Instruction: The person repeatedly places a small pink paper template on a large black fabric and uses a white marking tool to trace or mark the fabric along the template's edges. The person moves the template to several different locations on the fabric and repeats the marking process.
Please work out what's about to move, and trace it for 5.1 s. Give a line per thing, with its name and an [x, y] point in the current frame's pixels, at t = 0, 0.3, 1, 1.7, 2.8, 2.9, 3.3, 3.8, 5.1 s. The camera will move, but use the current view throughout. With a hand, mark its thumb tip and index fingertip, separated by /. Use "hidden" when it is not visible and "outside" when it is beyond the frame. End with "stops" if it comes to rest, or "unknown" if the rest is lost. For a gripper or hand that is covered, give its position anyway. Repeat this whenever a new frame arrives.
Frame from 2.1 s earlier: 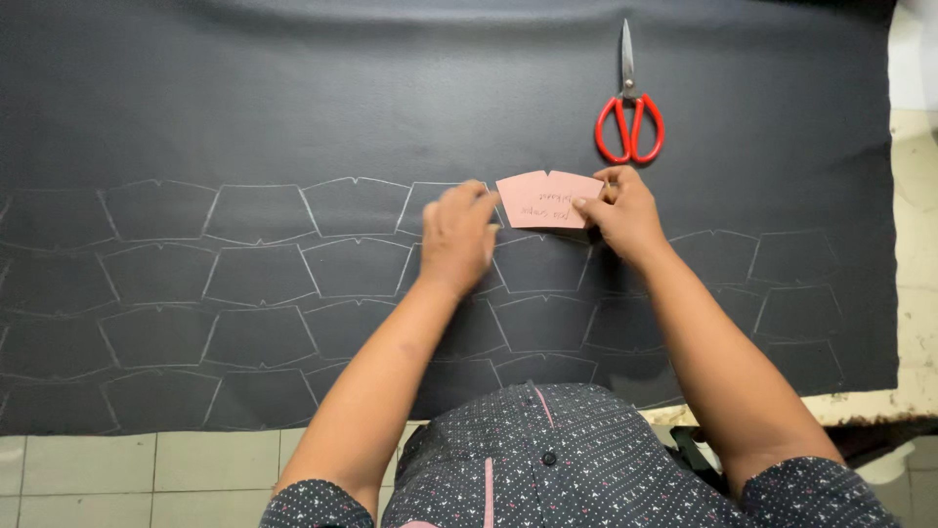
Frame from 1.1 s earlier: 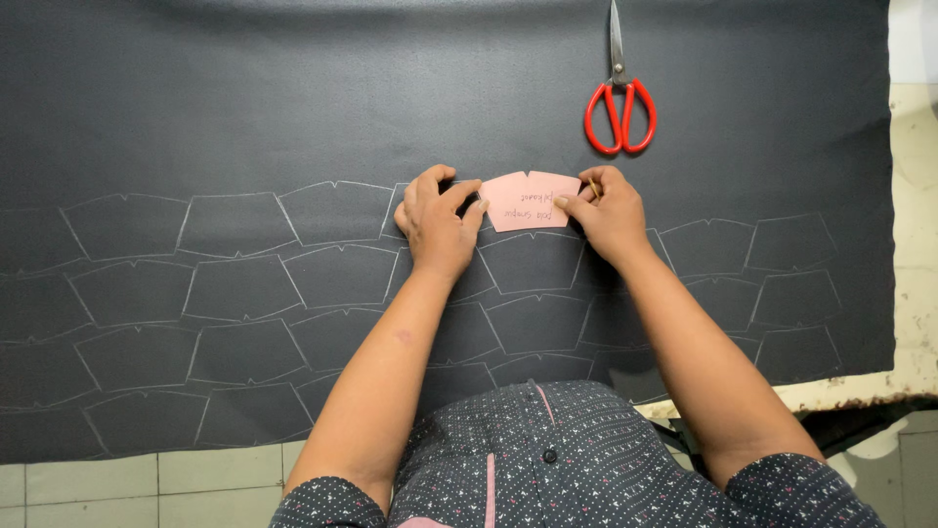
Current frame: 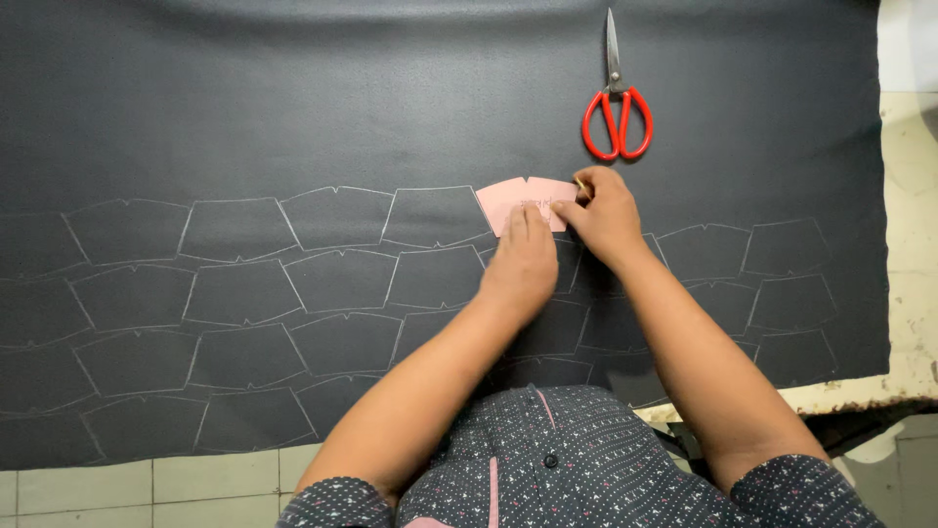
thin marking pen: [582, 186] [508, 193] [478, 191] [503, 176] [541, 173] [552, 174] [591, 181] [582, 227] [584, 194]
left hand: [543, 248]/[534, 215] [577, 282]/[554, 229] [574, 285]/[551, 237] [569, 285]/[542, 222] [570, 284]/[547, 215] [569, 282]/[550, 213] [560, 251]/[557, 217] [561, 186]/[550, 209] [543, 302]/[532, 263]
right hand: [558, 199]/[577, 178] [510, 195]/[513, 192] [474, 196]/[479, 194] [498, 174]/[504, 170] [542, 169]/[545, 168] [551, 173]/[554, 172] [588, 177]/[592, 175] [581, 229]/[580, 228] [551, 224]/[582, 187]

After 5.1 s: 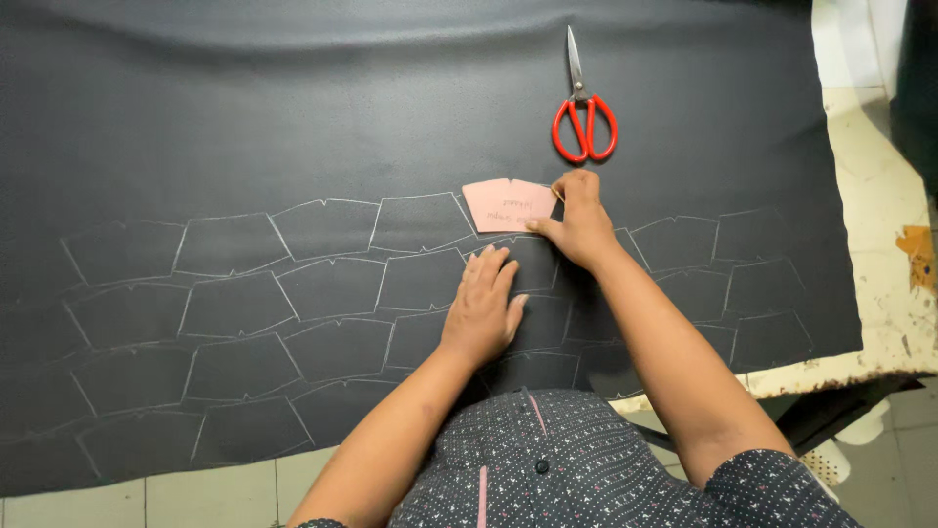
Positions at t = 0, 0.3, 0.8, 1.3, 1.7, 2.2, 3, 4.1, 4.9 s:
pink paper template: [510, 205] [563, 189] [616, 212] [598, 203] [596, 202] [596, 203] [595, 204] [582, 206] [585, 203]
thin marking pen: [558, 194] [580, 195] [617, 198] [654, 201] [647, 210] [650, 212] [650, 215] [561, 187] [574, 171]
left hand: [526, 297]/[514, 260] [536, 303]/[518, 255] [540, 305]/[524, 257] [556, 248]/[544, 231] [561, 227]/[554, 223] [561, 227]/[555, 224] [560, 226]/[554, 224] [618, 256]/[604, 210] [621, 253]/[606, 211]
right hand: [530, 224]/[556, 188] [599, 209]/[610, 205] [656, 235]/[662, 227] [643, 219]/[648, 195] [642, 218]/[640, 200] [641, 219]/[639, 201] [641, 219]/[637, 201] [558, 197]/[556, 196] [573, 168]/[573, 166]

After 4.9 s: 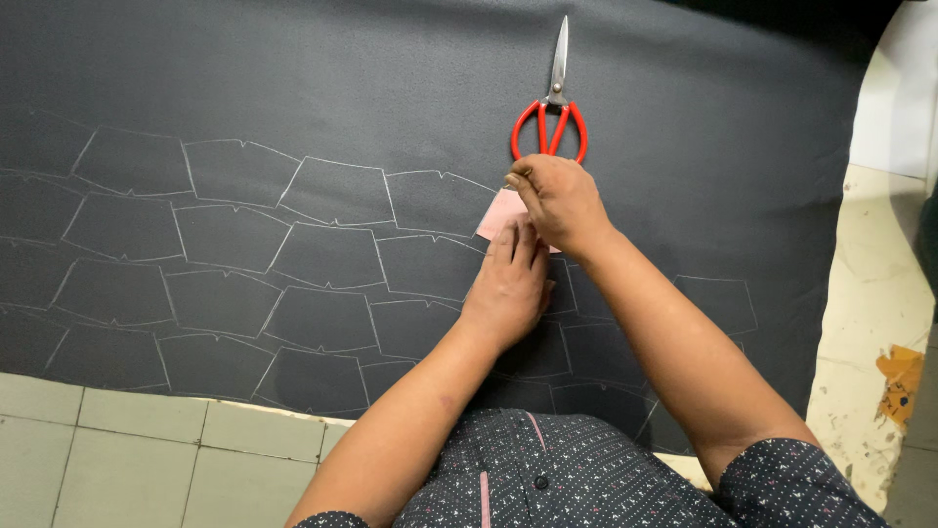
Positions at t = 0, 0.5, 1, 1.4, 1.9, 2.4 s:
pink paper template: [522, 220] [534, 222] stops
thin marking pen: [511, 180] [582, 195] [597, 239] [596, 250] [550, 253] [540, 251]
left hand: [548, 285]/[541, 234] [549, 268]/[555, 233] [561, 224]/[546, 233] [560, 212]/[545, 227] [552, 189]/[536, 234] [550, 187]/[530, 232]
right hand: [509, 177]/[514, 175] [586, 191]/[588, 190] [598, 237]/[601, 234] [600, 252]/[600, 247] [551, 259]/[552, 251] [542, 254]/[545, 246]

